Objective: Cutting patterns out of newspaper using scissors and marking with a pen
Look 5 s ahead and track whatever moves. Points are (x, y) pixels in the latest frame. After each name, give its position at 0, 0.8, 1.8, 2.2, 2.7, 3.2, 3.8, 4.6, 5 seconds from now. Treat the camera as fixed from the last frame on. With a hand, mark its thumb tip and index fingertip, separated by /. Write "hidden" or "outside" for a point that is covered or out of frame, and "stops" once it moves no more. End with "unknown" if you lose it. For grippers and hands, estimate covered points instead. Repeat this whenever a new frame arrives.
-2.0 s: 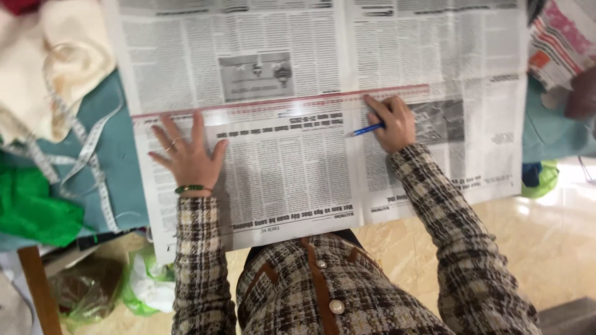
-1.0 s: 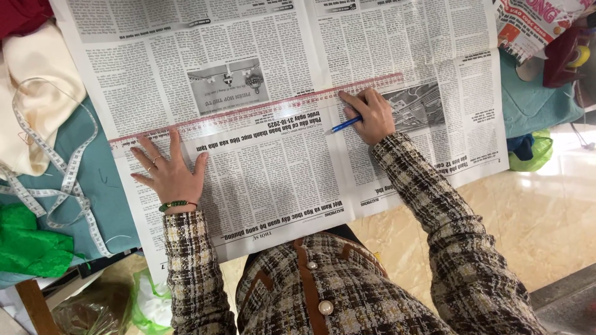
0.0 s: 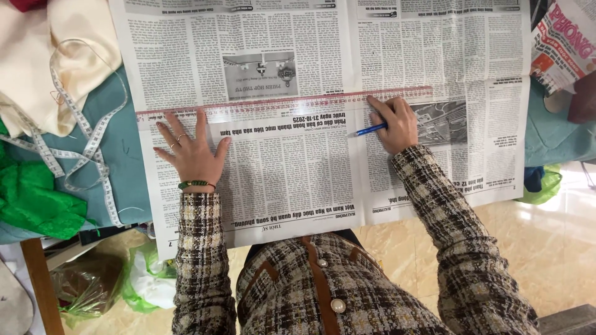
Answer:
clear ruler with red markings: (285, 106) (292, 106) (292, 105) (281, 106) (284, 106) (293, 101) (301, 102) (290, 103) (281, 103)
blue pen: (372, 129) (375, 129) (376, 131) (372, 130) (373, 131) (260, 53) (158, 84) (299, 75) (338, 76)
left hand: (228, 138)/(200, 109) (234, 139)/(204, 108) (231, 128)/(206, 108) (232, 117)/(188, 109) (241, 118)/(191, 110) (259, 105)/(201, 100) (240, 132)/(224, 98) (248, 106)/(231, 100) (335, 130)/(320, 102)
right hand: (371, 113)/(369, 99) (376, 115)/(374, 98) (377, 116)/(375, 99) (374, 114)/(370, 100) (374, 114)/(373, 99) (223, 60)/(230, 65) (138, 97)/(151, 98) (281, 91)/(286, 86) (318, 89)/(323, 85)

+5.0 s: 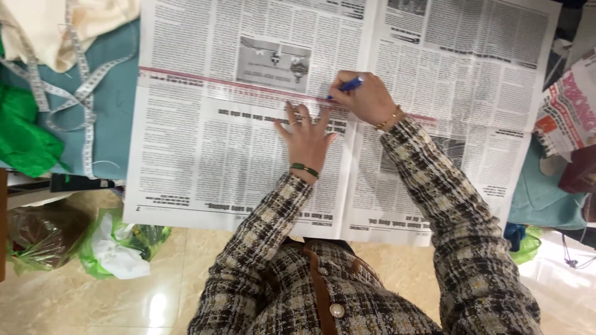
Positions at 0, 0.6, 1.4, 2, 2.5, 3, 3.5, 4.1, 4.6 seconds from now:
clear ruler with red markings: (287, 99) (329, 114) (376, 132) (389, 120) (378, 119) (389, 121) (390, 121) stops
blue pen: (348, 87) (414, 146) (469, 162) (498, 153) (494, 157) (501, 157) stops
left hand: (334, 139)/(325, 108) (385, 158)/(370, 127) (371, 164)/(359, 126) (379, 154)/(366, 115) (367, 150)/(358, 113) (380, 156)/(362, 116) stops
right hand: (326, 94)/(332, 92) (422, 149)/(413, 127) (462, 161)/(471, 141) (490, 145)/(506, 132) (486, 156)/(509, 141) (499, 156)/(511, 142) stops

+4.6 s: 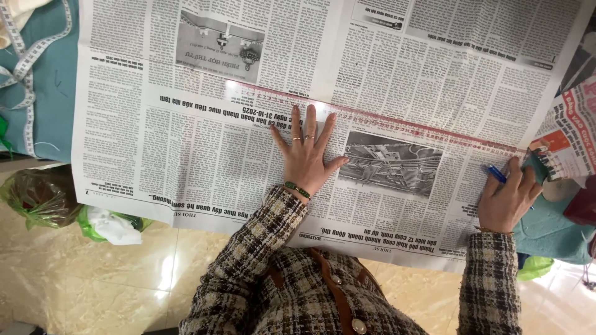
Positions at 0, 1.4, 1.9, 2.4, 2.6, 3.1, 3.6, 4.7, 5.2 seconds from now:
large newspaper sheet: (320, 100) (320, 100) (320, 100) (320, 100) (320, 100) (320, 100) (320, 100) (307, 91) (308, 96)
clear ruler with red markings: (372, 122) (375, 121) (368, 125) (365, 130) (371, 130) (375, 123) (374, 122) (468, 111) outside
blue pen: (499, 175) (493, 173) (466, 129) (311, 73) (318, 76) (437, 106) (511, 131) (479, 126) (549, 127)
left hand: (350, 159)/(332, 114) (343, 156)/(339, 115) (356, 156)/(341, 111) (357, 154)/(342, 113) (357, 153)/(342, 111) (401, 147)/(388, 124) (411, 155)/(406, 128) (211, 211)/(163, 224) (192, 202)/(166, 198)
right hand: (495, 172)/(514, 159) (491, 172)/(515, 157) (457, 119)/(439, 117) (294, 80)/(292, 78) (300, 80)/(302, 80) (419, 109)/(424, 110) (503, 126)/(505, 133) (465, 123)/(469, 128) (544, 130)/(575, 122)

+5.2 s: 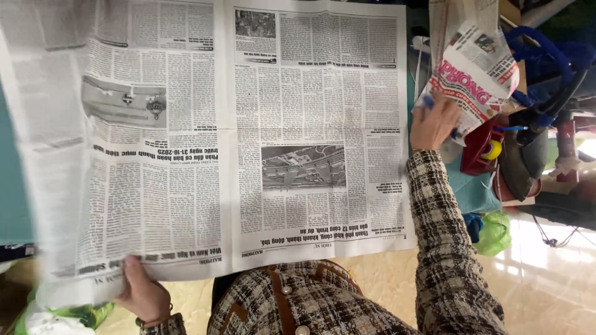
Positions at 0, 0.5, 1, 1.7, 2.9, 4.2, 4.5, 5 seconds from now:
large newspaper sheet: (226, 128) (194, 128) (183, 60) (56, 69) (210, 151) stops
clear ruler with red markings: (438, 61) (428, 106) stops
blue pen: (427, 100) (392, 86) (364, 98) (335, 91) (392, 107) stops
large black scissors: hidden hidden hidden hidden (341, 71) (374, 168) (358, 186) (355, 228)
left hand: (131, 258)/(102, 263) (92, 296)/(98, 283) outside (250, 236)/(230, 189) (262, 155)/(262, 147) (298, 196)/(289, 181) (300, 198)/(288, 184) (290, 199)/(289, 187)
right hand: (422, 103)/(438, 90) (370, 91)/(386, 85) (352, 99)/(362, 111) (326, 88)/(341, 82) (340, 96)/(349, 77) (368, 201)/(361, 192) (367, 213)/(350, 204) (373, 230)/(349, 233)

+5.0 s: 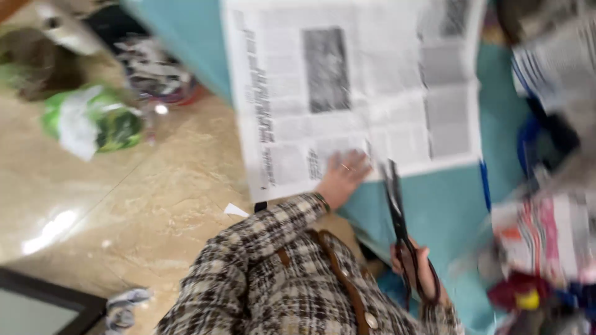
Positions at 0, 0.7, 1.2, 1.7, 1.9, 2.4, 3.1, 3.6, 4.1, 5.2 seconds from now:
large newspaper sheet: (359, 56) (359, 56) (359, 56) (359, 56) (359, 56) (359, 56) (359, 56) (355, 91) (339, 80) (339, 80)
large black scissors: (402, 233) (397, 213) (395, 206) (391, 206) (390, 206) (391, 190) (388, 173) (381, 213) (383, 201) (375, 171)
left hand: (359, 176)/(372, 166) (359, 173)/(377, 160) (357, 173)/(375, 159) (356, 172)/(375, 160) (356, 173)/(375, 160) (358, 174)/(377, 161) (361, 175)/(379, 162) (352, 215)/(359, 199) (362, 144)/(370, 118) (345, 120)/(352, 100)
right hand: (424, 243)/(387, 235) (408, 230)/(393, 206) (406, 222)/(392, 200) (400, 221)/(391, 202) (396, 221)/(389, 203) (395, 199)/(387, 183) (390, 183)/(384, 170) (384, 227)/(378, 208) (387, 214)/(378, 190) (376, 174)/(371, 160)

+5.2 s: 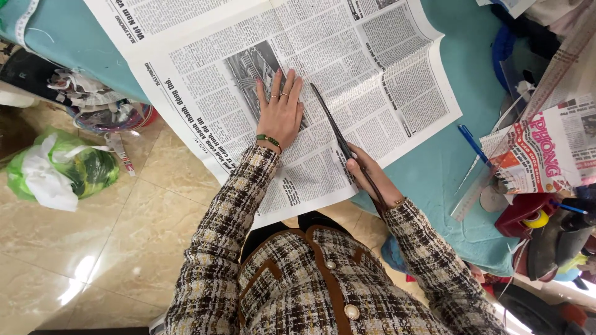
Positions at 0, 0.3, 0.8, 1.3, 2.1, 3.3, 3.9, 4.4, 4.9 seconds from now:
large newspaper sheet: (289, 61) (289, 61) (289, 61) (289, 61) (289, 61) (286, 54) (288, 89) (303, 107) (297, 127)
large black scissors: (345, 149) (334, 128) (327, 117) (320, 104) (309, 83) (395, 141) (425, 95) (439, 91) (449, 83)
left hand: (302, 100)/(302, 76) (298, 99)/(297, 73) (296, 98)/(295, 71) (296, 100)/(295, 72) (295, 98)/(294, 70) (217, 166)/(178, 159) (291, 238)/(288, 233) (341, 271)/(339, 257) (174, 179)/(178, 166)
right hand: (346, 154)/(339, 137) (333, 133)/(329, 120) (326, 120)/(322, 109) (317, 108)/(314, 101) (304, 86)/(304, 78) (384, 153)/(396, 148) (399, 109)/(416, 109) (451, 103)/(448, 109) (443, 106)/(451, 104)

